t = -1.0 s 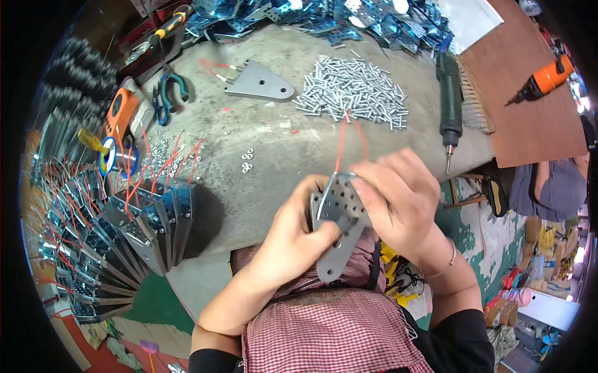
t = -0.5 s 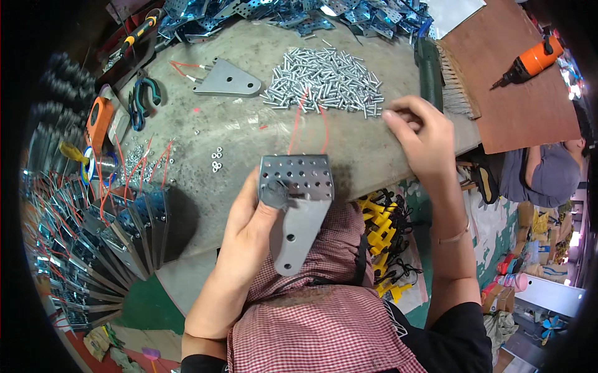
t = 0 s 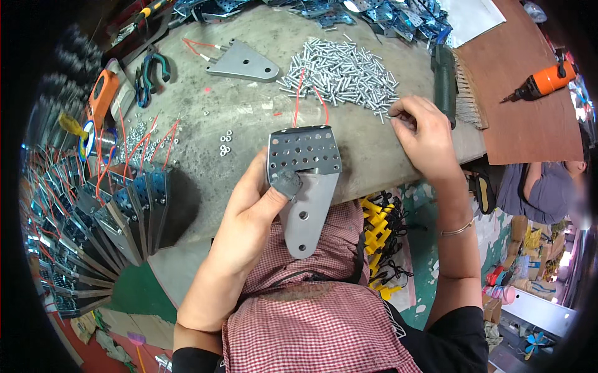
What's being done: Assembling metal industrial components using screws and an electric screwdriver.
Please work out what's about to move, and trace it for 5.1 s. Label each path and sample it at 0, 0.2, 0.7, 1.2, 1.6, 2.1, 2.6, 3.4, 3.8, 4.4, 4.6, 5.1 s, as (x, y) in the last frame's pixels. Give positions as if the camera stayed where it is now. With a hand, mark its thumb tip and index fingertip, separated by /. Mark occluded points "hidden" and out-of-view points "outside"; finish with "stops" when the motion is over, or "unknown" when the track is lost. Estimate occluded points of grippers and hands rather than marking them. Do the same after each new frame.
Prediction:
gray triangular metal assembly with red wires: (306, 186) (304, 180) (303, 180) (299, 180) (301, 180) (309, 188) (345, 153) (321, 170) (306, 173) (305, 170) (305, 170) (295, 167)
blue perforated metal plate: hidden hidden hidden hidden hidden hidden (317, 84) (269, 123) (287, 137) (290, 131) (293, 131) (276, 135)
small silver screw: (392, 116) (397, 126) (330, 159) (324, 160) (325, 161) hidden hidden hidden hidden hidden hidden hidden
small silver screw: hidden hidden hidden hidden (339, 153) (279, 159) hidden hidden hidden hidden hidden hidden
left hand: (296, 176)/(295, 143) (296, 170)/(299, 140) (292, 169)/(287, 137) (288, 167)/(282, 137) (294, 171)/(289, 138) (299, 198)/(295, 153) (313, 59)/(318, 49) (231, 129)/(227, 105) (253, 139)/(249, 119) (250, 129)/(259, 106) (261, 129)/(264, 103) (291, 186)/(270, 145)
right hand: (400, 120)/(400, 111) (399, 133)/(397, 122) (352, 167)/(344, 160) (342, 168)/(336, 158) (345, 154)/(329, 112) (309, 181)/(284, 158) (324, 182)/(359, 120) (316, 200)/(339, 137) (298, 202)/(322, 138) (298, 199)/(321, 134) (296, 201)/(321, 135) (287, 210)/(307, 140)

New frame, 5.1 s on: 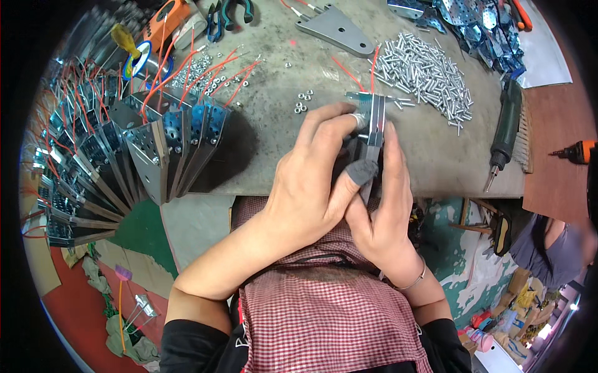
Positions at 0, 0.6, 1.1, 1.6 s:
dark green electric screwdriver: (506, 126) (506, 126) (507, 126) (501, 157)
left hand: (363, 167)/(358, 120) (275, 146)/(288, 91) (282, 154)/(283, 142) (312, 150)/(315, 129)
right hand: (347, 190)/(391, 127) (407, 191)/(446, 138) (504, 123)/(519, 113) (546, 148)/(528, 124)

